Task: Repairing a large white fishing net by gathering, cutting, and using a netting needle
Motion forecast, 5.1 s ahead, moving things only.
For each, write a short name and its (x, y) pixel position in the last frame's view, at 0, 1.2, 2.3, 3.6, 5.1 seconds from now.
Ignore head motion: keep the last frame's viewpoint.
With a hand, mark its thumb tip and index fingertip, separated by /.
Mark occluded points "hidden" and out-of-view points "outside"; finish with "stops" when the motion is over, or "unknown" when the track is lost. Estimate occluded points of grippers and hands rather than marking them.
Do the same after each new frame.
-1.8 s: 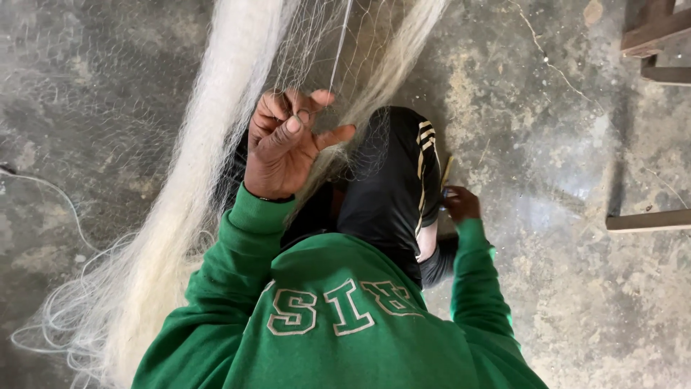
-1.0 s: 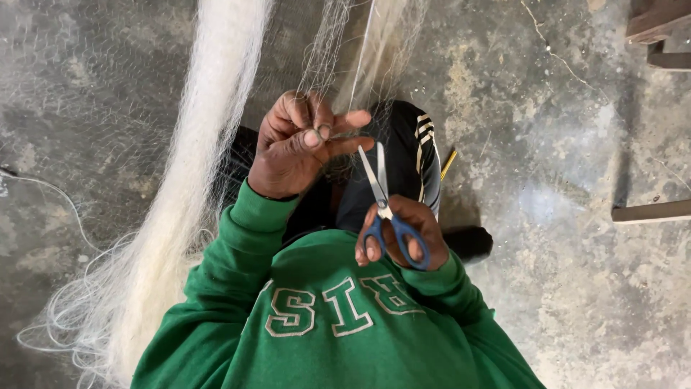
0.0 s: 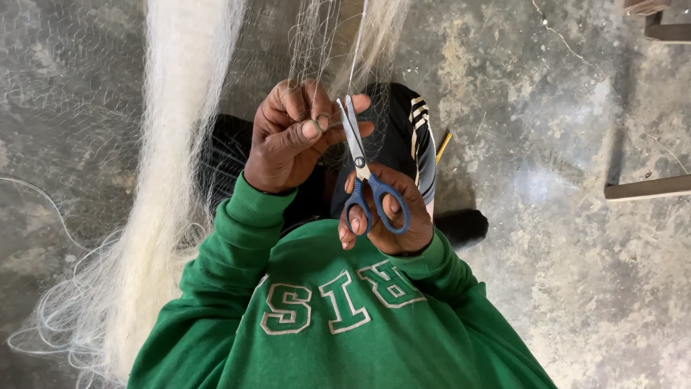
white fishing net: (292, 59) (284, 61) (278, 59) (272, 58) (301, 71)
blue-handled scissors: (363, 170) (353, 162) (342, 154) (339, 161) (487, 109)
left hand: (316, 125)/(297, 122) (311, 126)/(289, 124) (296, 123)/(278, 127) (291, 114)/(271, 120) (273, 142)/(262, 130)
right hand: (386, 206)/(348, 188) (374, 193)/(343, 177) (367, 180)/(333, 168) (368, 190)/(332, 178) (501, 153)/(466, 115)

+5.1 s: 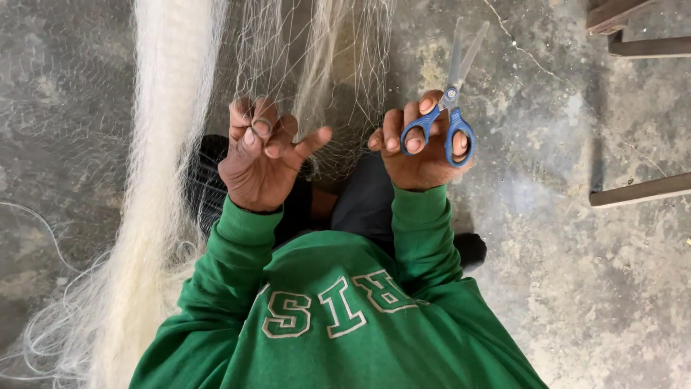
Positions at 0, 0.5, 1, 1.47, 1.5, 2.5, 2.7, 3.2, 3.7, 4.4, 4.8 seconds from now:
white fishing net: (275, 70) (265, 76) (242, 76) (229, 76) (230, 76) (235, 70) (231, 72) (235, 72) stops
blue-handled scissors: (448, 100) (434, 102) (447, 146) (381, 183) (380, 180) (354, 170) (352, 161) (356, 153) (365, 147) (356, 145) (360, 157)
left hand: (253, 135)/(242, 124) (248, 155)/(236, 143) (237, 167)/(225, 156) (238, 173)/(224, 163) (240, 174)/(226, 163) (243, 176)/(231, 165) (244, 174)/(229, 162) (243, 175)/(232, 165) (249, 173)/(233, 163) (253, 172)/(234, 163) (245, 171)/(232, 165)
right hand: (465, 140)/(430, 107) (451, 145)/(413, 113) (451, 196)/(420, 146) (395, 221)/(372, 179) (394, 218)/(370, 177) (368, 206)/(353, 167) (366, 195)/(352, 162) (365, 182)/(353, 149) (374, 178)/(359, 146) (366, 178)/(351, 146) (366, 184)/(364, 147)

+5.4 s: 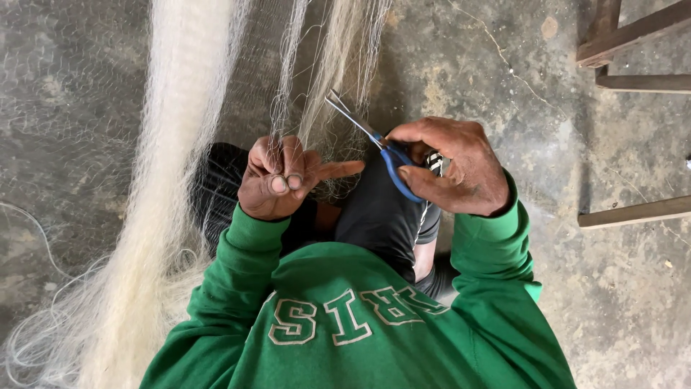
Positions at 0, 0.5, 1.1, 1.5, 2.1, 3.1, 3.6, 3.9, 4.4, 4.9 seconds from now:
white fishing net: (281, 86) (281, 86) (278, 86) (280, 75) (285, 75) (307, 74) (308, 73) (308, 73) (293, 69) (289, 79)
blue-handled scissors: (380, 143) (379, 141) (382, 158) (395, 172) (404, 174) (377, 162) (373, 153) (372, 151) (386, 164) (360, 193)
left hand: (283, 186)/(275, 178) (285, 183)/(273, 176) (281, 180)/(271, 173) (291, 178)/(279, 174) (283, 183)/(274, 175) (315, 185)/(299, 185) (316, 186)/(299, 186) (315, 186)/(300, 186) (296, 174)/(286, 170) (290, 155)/(281, 149)
right hand: (399, 166)/(392, 138) (396, 164)/(390, 137) (399, 180)/(390, 151) (431, 199)/(385, 178) (395, 197)/(395, 156) (409, 184)/(372, 180) (406, 172)/(370, 170) (403, 174)/(378, 174) (409, 201)/(370, 182) (385, 224)/(356, 203)

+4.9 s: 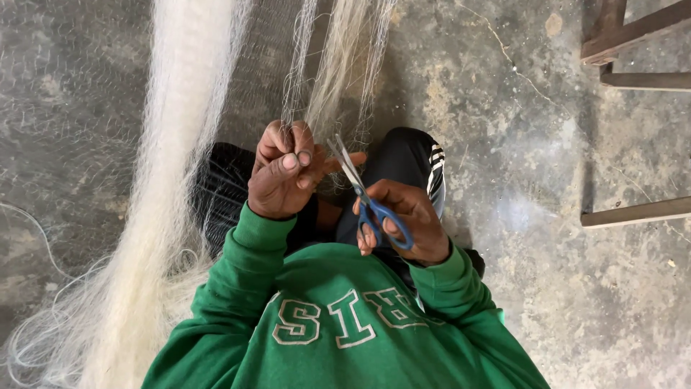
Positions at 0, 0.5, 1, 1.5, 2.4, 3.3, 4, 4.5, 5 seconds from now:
white fishing net: (292, 81) (294, 84) (294, 85) (285, 85) (292, 85) (288, 81) (310, 63) (359, 45) (358, 59)
blue-handled scissors: (363, 196) (356, 182) (351, 181) (398, 193) (374, 177) (395, 172) hidden hidden hidden
left hand: (292, 158)/(283, 152) (302, 161)/(287, 156) (303, 157)/(289, 155) (287, 149)/(277, 145) (289, 154)/(280, 148) (277, 155)/(270, 149) (294, 159)/(286, 157) (327, 160)/(323, 158) (368, 146)/(363, 144)
right hand: (389, 228)/(359, 205) (380, 203)/(356, 193) (371, 205)/(353, 191) (421, 224)/(390, 195) (390, 199)/(378, 180) (399, 201)/(392, 172) (445, 170)/(447, 163) (438, 168)/(440, 164) (441, 129)/(423, 94)

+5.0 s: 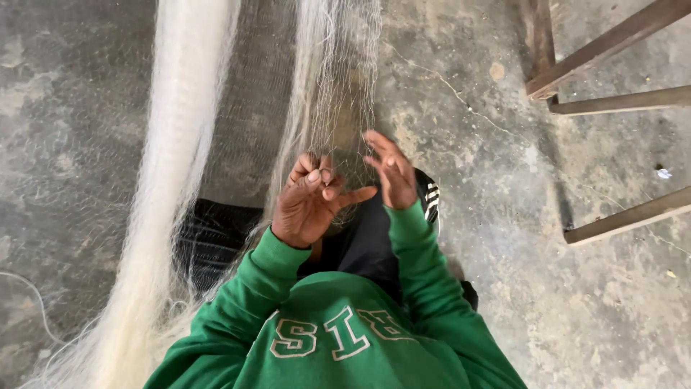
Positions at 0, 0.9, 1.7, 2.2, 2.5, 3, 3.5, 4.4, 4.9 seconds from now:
white fishing net: (297, 108) (296, 101) (308, 115) (307, 120) (307, 120) (308, 124) (314, 130) (311, 119) (313, 117)
left hand: (316, 175)/(311, 173) (263, 167)/(254, 175) (245, 156)/(233, 150) (268, 166)/(258, 159) (272, 165)/(265, 162) (281, 165)/(276, 163) (279, 164)/(270, 159) (303, 159)/(298, 160) (413, 131)/(411, 133)
right hand: (389, 160)/(373, 134) (437, 178)/(434, 182) (424, 189)/(421, 193) (442, 190)/(433, 196) (442, 192)/(433, 196) (447, 191)/(439, 197) (454, 190)/(443, 196) (431, 185)/(423, 191) (424, 203)/(417, 207)

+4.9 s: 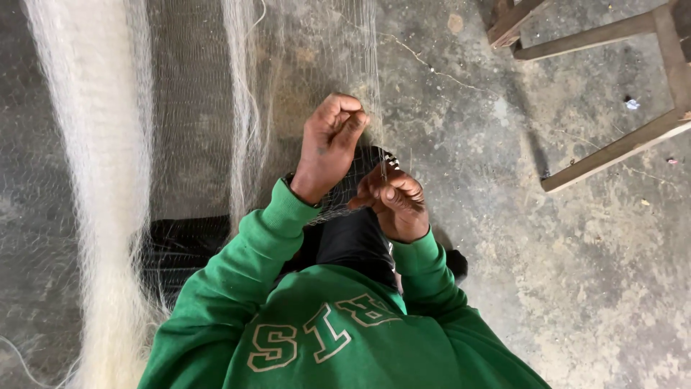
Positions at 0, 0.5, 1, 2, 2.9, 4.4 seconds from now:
white fishing net: (248, 119) (223, 143) (214, 144) (205, 139) (198, 134) (258, 117)
left hand: (361, 116)/(360, 118) (324, 118)/(316, 93) (296, 123)/(255, 77) (283, 144)/(236, 95) (270, 168)/(232, 109) (318, 139)/(280, 88)
right hand: (388, 190)/(382, 195) (383, 186)/(377, 189) (373, 183)/(369, 192) (353, 184)/(350, 191) (337, 193)/(334, 201) (397, 180)/(401, 169)

